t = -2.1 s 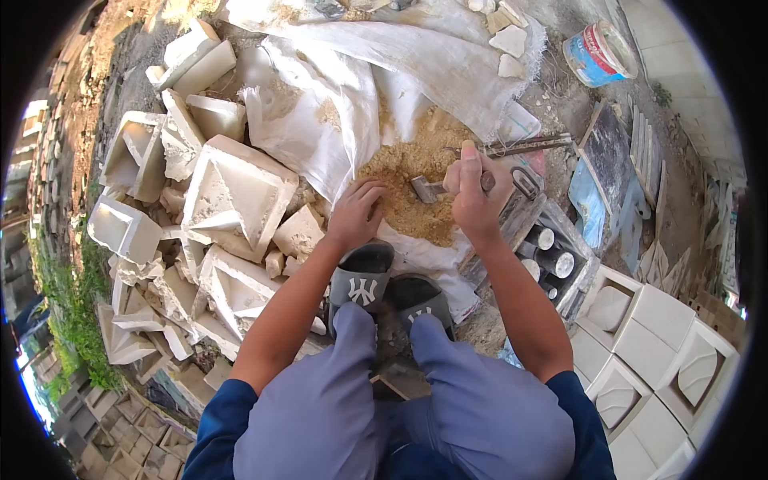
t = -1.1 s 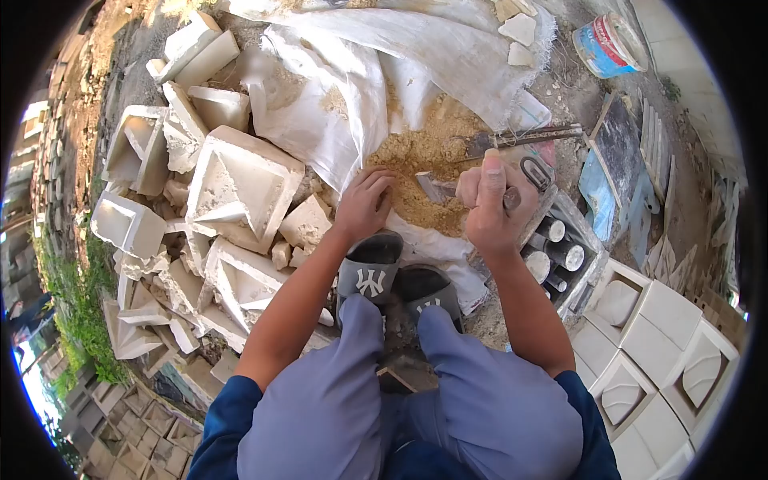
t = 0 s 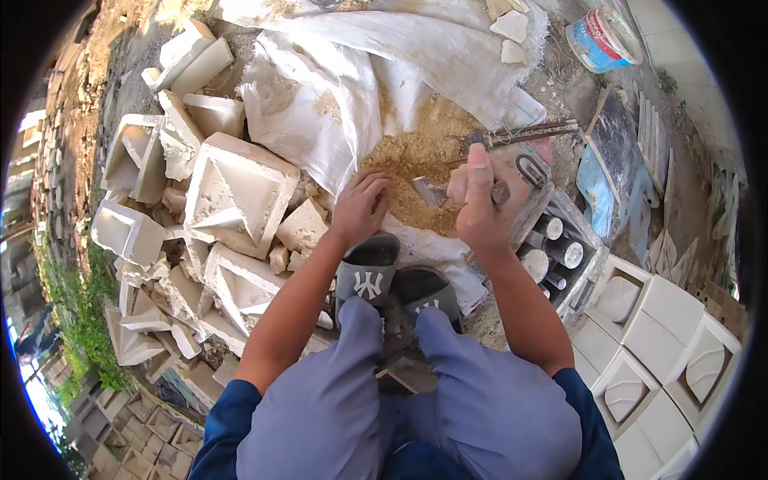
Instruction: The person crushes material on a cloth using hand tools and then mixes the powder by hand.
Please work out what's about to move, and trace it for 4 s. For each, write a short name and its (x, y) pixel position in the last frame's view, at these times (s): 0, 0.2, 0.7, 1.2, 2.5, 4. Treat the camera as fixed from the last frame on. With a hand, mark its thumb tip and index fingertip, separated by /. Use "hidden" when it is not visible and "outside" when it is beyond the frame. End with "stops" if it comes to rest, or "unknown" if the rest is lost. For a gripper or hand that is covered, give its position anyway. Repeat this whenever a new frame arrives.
small metal tamper with square head: (444, 192) (441, 187) (453, 178) (450, 180) (429, 170) (429, 156)
left hand: (382, 199)/(389, 186) (385, 196)/(390, 183) (383, 196)/(390, 182) (383, 197)/(389, 183) (382, 196)/(387, 176) (368, 193)/(371, 175)
right hand: (476, 151)/(472, 193) (458, 147)/(458, 184) (485, 123)/(477, 163) (484, 129)/(477, 168) (431, 131)/(436, 164) (439, 102)/(440, 146)

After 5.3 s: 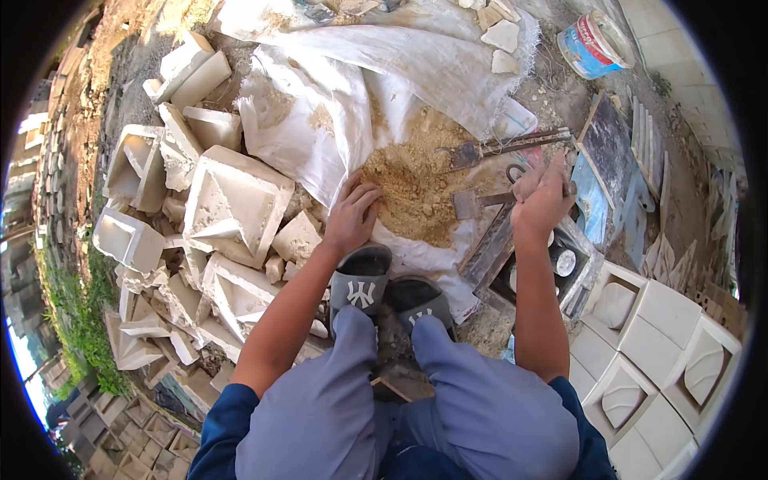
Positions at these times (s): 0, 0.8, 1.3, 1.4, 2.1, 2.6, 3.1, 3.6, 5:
small metal tamper with square head: (499, 199) (450, 193) (487, 173) (495, 171) (494, 178) stops
long metal tamper with flat blade: (509, 145) (509, 145) (509, 145) (509, 145) (509, 145) (522, 143) (518, 142) (528, 138) outside
right hand: (561, 156)/(546, 191) (490, 151)/(481, 190) (538, 117)/(528, 143) (545, 107)/(539, 128) (543, 123)/(535, 139) (521, 131)/(524, 142) (539, 127)/(533, 135) (545, 110)/(536, 122) (567, 69)/(574, 131)

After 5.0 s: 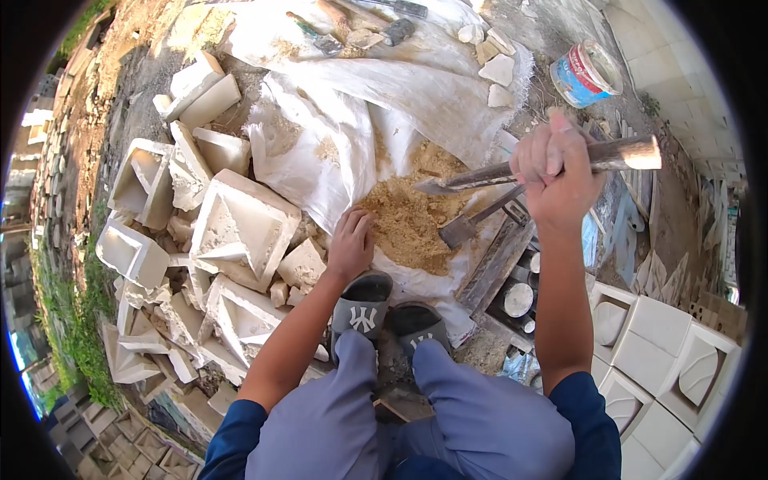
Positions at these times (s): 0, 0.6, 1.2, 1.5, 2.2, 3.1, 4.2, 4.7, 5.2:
long metal tamper with flat blade: (528, 169) (498, 211) (503, 221) (510, 197) (476, 193) (526, 233) (479, 275) (512, 244) (511, 227)
right hand: (557, 117)/(562, 171) (485, 178)/(493, 221) (488, 185)/(496, 233) (497, 159)/(501, 205) (452, 162)/(460, 203) (550, 206)/(545, 247) (464, 247)/(465, 268) (505, 215)/(506, 252) (504, 190)/(509, 233)

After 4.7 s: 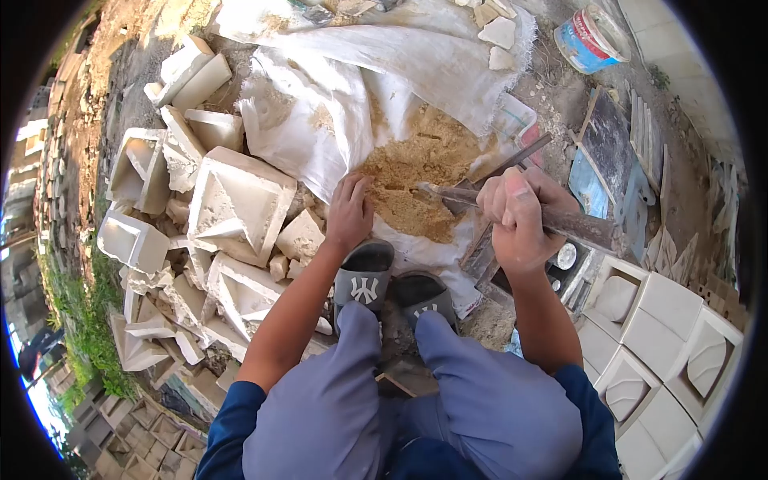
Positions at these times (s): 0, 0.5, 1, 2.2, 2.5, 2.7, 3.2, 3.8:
long metal tamper with flat blade: (516, 209) (513, 189) (497, 195) (485, 129) (477, 136) (506, 146) (513, 150) (528, 174)
right hand: (505, 174)/(507, 216) (503, 146)/(510, 194) (452, 160)/(466, 202) (471, 89)/(478, 117) (455, 101)/(465, 135) (481, 113)/(486, 144) (485, 119)/(495, 152) (514, 147)/(534, 183)

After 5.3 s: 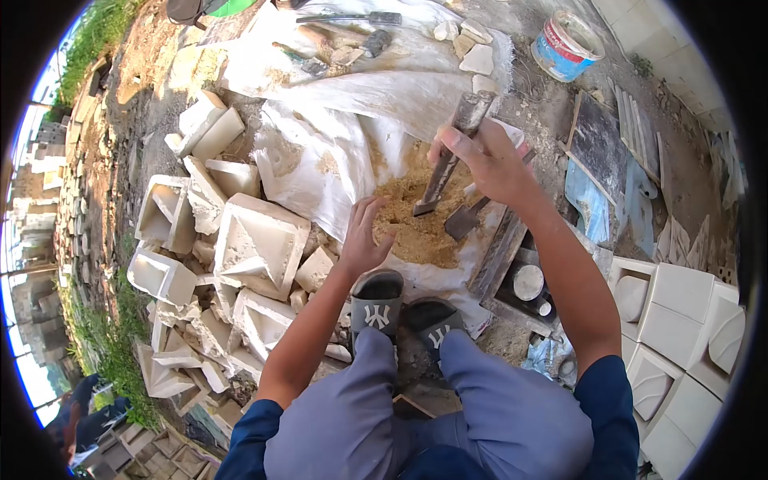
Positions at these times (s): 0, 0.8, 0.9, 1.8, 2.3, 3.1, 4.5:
long metal tamper with flat blade: (451, 154) (439, 190) (435, 189) (430, 204) (405, 207) (395, 206) (407, 189)
left hand: (389, 229)/(383, 200) (482, 177)/(461, 202) (469, 179)/(455, 200) (455, 176)/(448, 205) (438, 178)/(426, 209) (420, 173)/(413, 205) (432, 163)/(429, 193)
right hand: (442, 130)/(445, 149) (485, 225)/(491, 237) (487, 226)/(492, 237) (486, 226)/(491, 237) (487, 224)/(494, 237) stops

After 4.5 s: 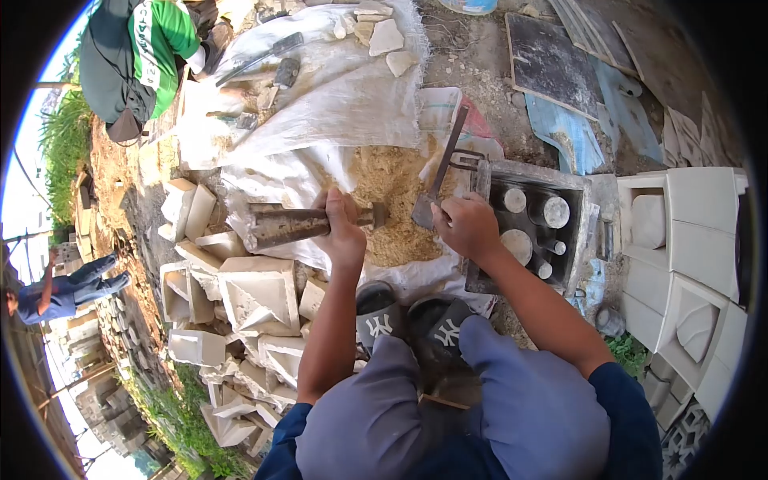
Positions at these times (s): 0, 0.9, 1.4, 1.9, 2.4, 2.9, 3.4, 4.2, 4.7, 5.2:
long metal tamper with flat blade: (317, 222) (330, 228) (332, 224) (317, 220) (263, 217) (263, 212) (288, 211) (312, 234) (337, 219) (317, 213)
left hand: (331, 187)/(341, 215) (339, 194)/(346, 223) (349, 186)/(355, 216) (330, 184)/(340, 209) (253, 260)/(293, 180) (237, 253)/(297, 192) (256, 243)/(313, 201) (279, 271)/(340, 223) (313, 246)/(362, 212) (289, 244)/(348, 201)

